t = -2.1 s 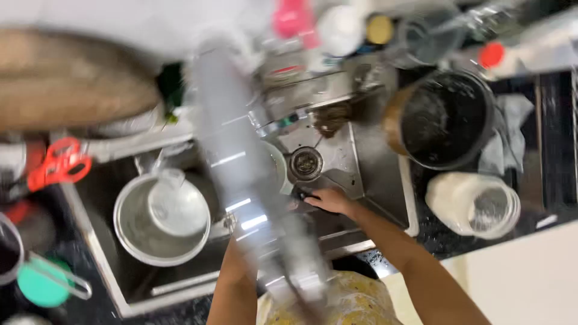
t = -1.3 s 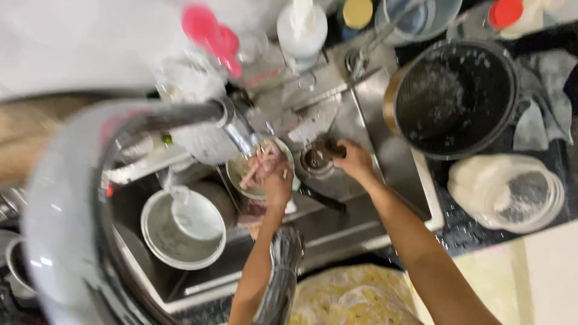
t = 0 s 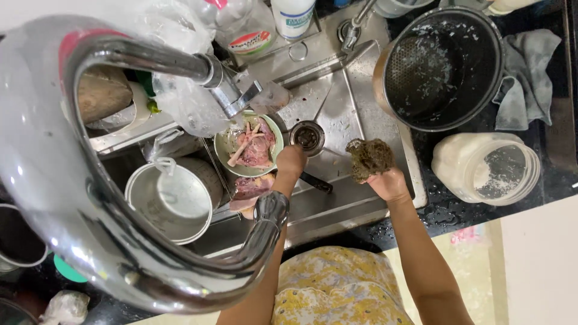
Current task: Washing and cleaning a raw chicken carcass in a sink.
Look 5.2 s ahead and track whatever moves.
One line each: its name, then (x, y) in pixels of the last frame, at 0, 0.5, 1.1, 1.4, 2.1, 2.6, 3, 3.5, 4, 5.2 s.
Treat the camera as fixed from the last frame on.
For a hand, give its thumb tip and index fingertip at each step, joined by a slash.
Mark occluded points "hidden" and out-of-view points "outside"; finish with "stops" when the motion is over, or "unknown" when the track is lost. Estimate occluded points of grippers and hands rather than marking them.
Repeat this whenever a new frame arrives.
brown mesh scrubbing cloth: (370, 158) (346, 63) (339, 41) (339, 41) (331, 65) (333, 88) (324, 106) (335, 149) (335, 82) (322, 90)
left hand: (300, 152)/(299, 153) (301, 146)/(305, 139) (312, 145)/(305, 147) (308, 141)/(301, 144) (298, 147)/(296, 147) (300, 142)/(298, 150) (297, 148)/(299, 146) (307, 145)/(312, 141) (299, 143)/(298, 138) (275, 147)/(278, 143)
right hand: (387, 165)/(367, 152) (343, 87)/(356, 72) (305, 109)/(304, 100) (339, 133)/(341, 123) (336, 81)/(342, 70) (319, 144)/(312, 133) (331, 114)/(324, 97) (343, 141)/(333, 131) (340, 86)/(350, 65) (260, 129)/(257, 102)

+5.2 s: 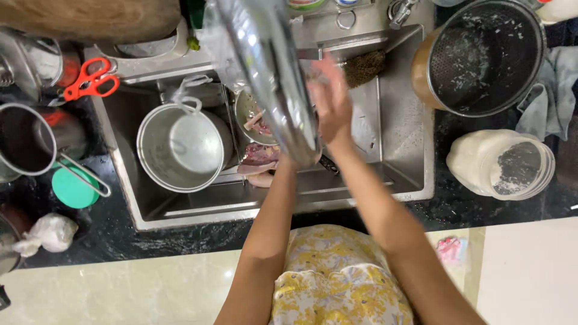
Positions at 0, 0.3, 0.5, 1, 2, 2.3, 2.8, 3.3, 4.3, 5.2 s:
raw chicken piece with leg: (259, 162) (259, 162) (259, 162) (265, 168) (280, 145) (276, 145) (283, 180) (305, 170) (298, 148) (304, 154)
pale green pan with black handle: (257, 116) (257, 116) (257, 116) (257, 116) (257, 116) (257, 116) (257, 116) (257, 116) (276, 131) (285, 129)
chrome faucet lever: (309, 54) (304, 73) stops
left hand: (302, 121)/(304, 119) (329, 126)/(319, 122) (293, 117)/(306, 121) (260, 175)/(255, 182) (275, 154)/(281, 145) (273, 152)/(277, 147) (279, 151)/(285, 149) (275, 154)/(285, 155) (297, 179)/(284, 158) (277, 166)/(274, 150)
right hand: (312, 87)/(313, 60) (300, 130)/(297, 119) (300, 128)/(296, 124) (281, 188)/(287, 185) (306, 144)/(308, 127) (304, 146)/(309, 119) (312, 132)/(314, 135) (305, 132)/(308, 129) (336, 167)/(328, 154) (330, 129)/(329, 118)

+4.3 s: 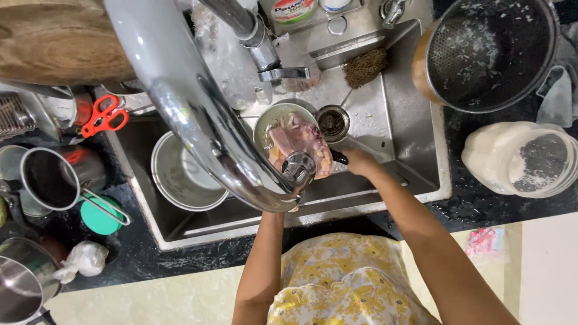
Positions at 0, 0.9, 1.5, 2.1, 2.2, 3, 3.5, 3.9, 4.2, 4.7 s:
raw chicken piece with leg: (303, 146) (314, 151) (309, 145) (315, 146) (317, 142) (316, 145) (320, 158) (316, 154) (319, 157) (303, 152)
left hand: (307, 177)/(292, 157) (286, 166)/(282, 151) (246, 176)/(246, 159) (289, 149)/(288, 134) (289, 148)/(290, 134) (309, 151)/(296, 130) (307, 152)/(297, 138) (299, 158)/(296, 153) (306, 159)/(299, 150) (299, 171)/(290, 159)
right hand: (349, 162)/(339, 150) (337, 123)/(335, 113) (316, 134)/(316, 132) (332, 142)/(337, 122) (322, 138)/(326, 119) (302, 140)/(312, 133) (313, 141)/(312, 131) (316, 130)/(315, 135) (321, 119)/(321, 131) (324, 120)/(325, 119)

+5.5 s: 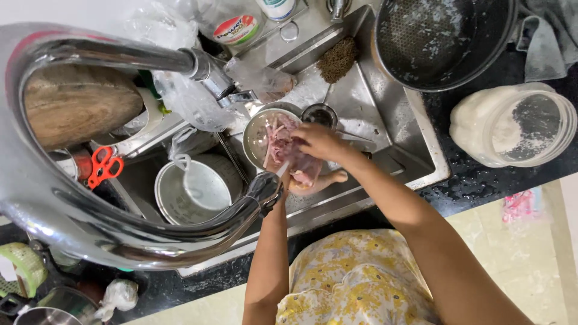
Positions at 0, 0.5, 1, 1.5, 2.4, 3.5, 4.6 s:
left hand: (293, 155)/(280, 136) (294, 156)/(283, 141) (295, 152)/(287, 140) (288, 154)/(276, 139) (295, 149)/(286, 136) (289, 152)/(291, 147) (291, 160)/(294, 156)
right hand: (299, 143)/(291, 130) (293, 141)/(284, 136) (289, 150)/(293, 142) (284, 150)/(285, 142) (288, 148)/(296, 142) (284, 140)/(286, 138) (290, 149)/(293, 145)

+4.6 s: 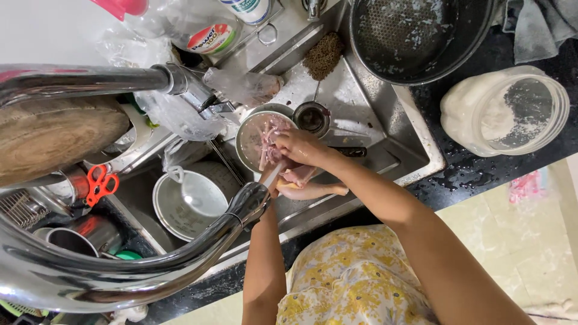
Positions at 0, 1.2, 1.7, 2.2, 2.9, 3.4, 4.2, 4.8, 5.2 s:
left hand: (285, 161)/(288, 157) (284, 173)/(289, 168) (286, 176)/(286, 166) (285, 172)/(286, 165) (281, 162)/(286, 166) (280, 161)/(282, 158) (283, 161)/(282, 152) (277, 162)/(280, 158) (275, 163)/(275, 160)
right hand: (280, 151)/(283, 147) (287, 154)/(288, 148) (287, 155)/(282, 145) (300, 131)/(295, 127) (295, 134)/(295, 139) (300, 143)/(283, 129) (284, 137)/(282, 140) (291, 149)/(287, 130) (293, 139)/(286, 138)

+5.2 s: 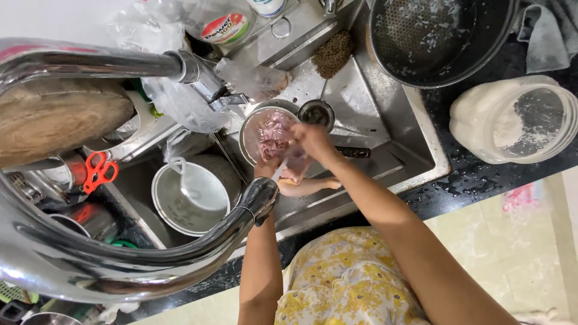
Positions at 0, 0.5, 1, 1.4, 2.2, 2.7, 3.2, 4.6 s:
raw chicken piece with leg: (292, 162) (296, 164) (298, 161) (301, 166) (303, 168) (303, 170) (304, 170) (300, 167)
left hand: (277, 158)/(277, 155) (283, 158)/(282, 153) (287, 156)/(283, 145) (289, 160)/(292, 157) (281, 151)/(291, 154) (282, 150)/(291, 153) (285, 154)/(286, 157) (278, 157)/(280, 149)
right hand: (297, 135)/(290, 133) (296, 142)/(293, 140) (298, 138)/(297, 131) (301, 147)/(295, 139) (297, 148)/(301, 140) (292, 148)/(295, 144) (297, 156)/(298, 156) (289, 146)/(286, 139)

